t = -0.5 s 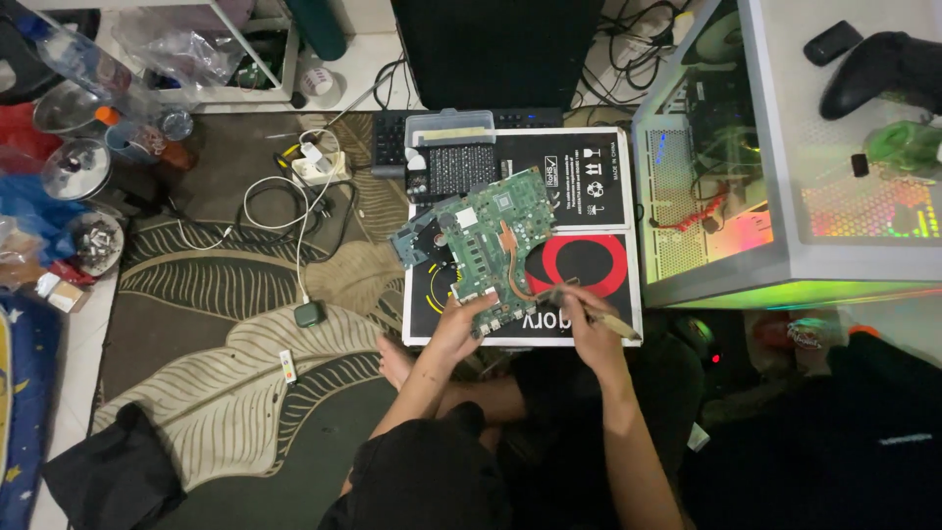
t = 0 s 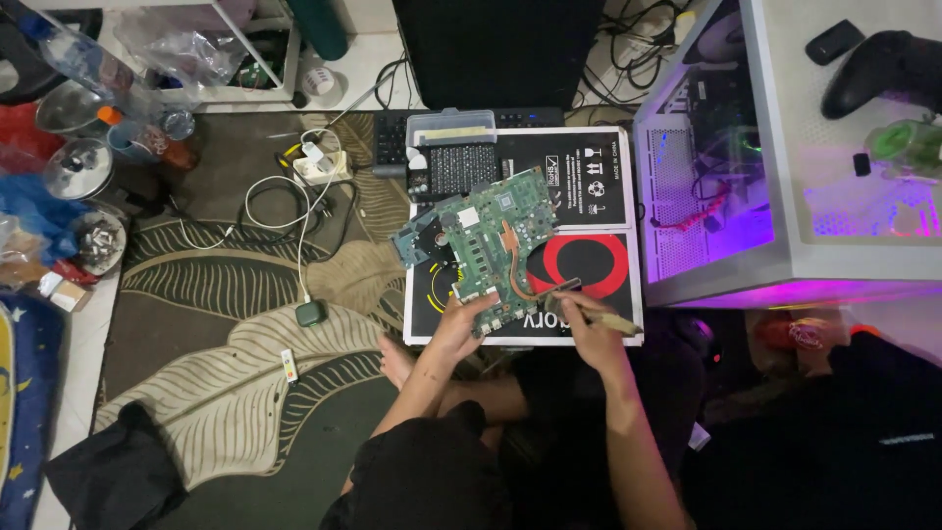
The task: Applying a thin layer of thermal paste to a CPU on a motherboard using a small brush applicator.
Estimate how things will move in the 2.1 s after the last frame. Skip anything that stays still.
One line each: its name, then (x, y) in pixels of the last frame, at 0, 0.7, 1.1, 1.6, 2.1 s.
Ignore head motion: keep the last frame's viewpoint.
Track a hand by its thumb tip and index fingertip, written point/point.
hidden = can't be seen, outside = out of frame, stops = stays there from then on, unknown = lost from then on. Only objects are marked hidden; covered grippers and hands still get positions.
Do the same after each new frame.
green laptop motherboard: (484, 246) (485, 244) (488, 243) (493, 242) (504, 245)
small wooden-handled brush: (598, 315) (594, 313) (598, 311) (602, 314) (621, 309)
right hand: (562, 303)/(550, 298) (563, 300)/(552, 288) (563, 298)/(552, 290) (571, 301)/(563, 286) (588, 296)/(580, 284)

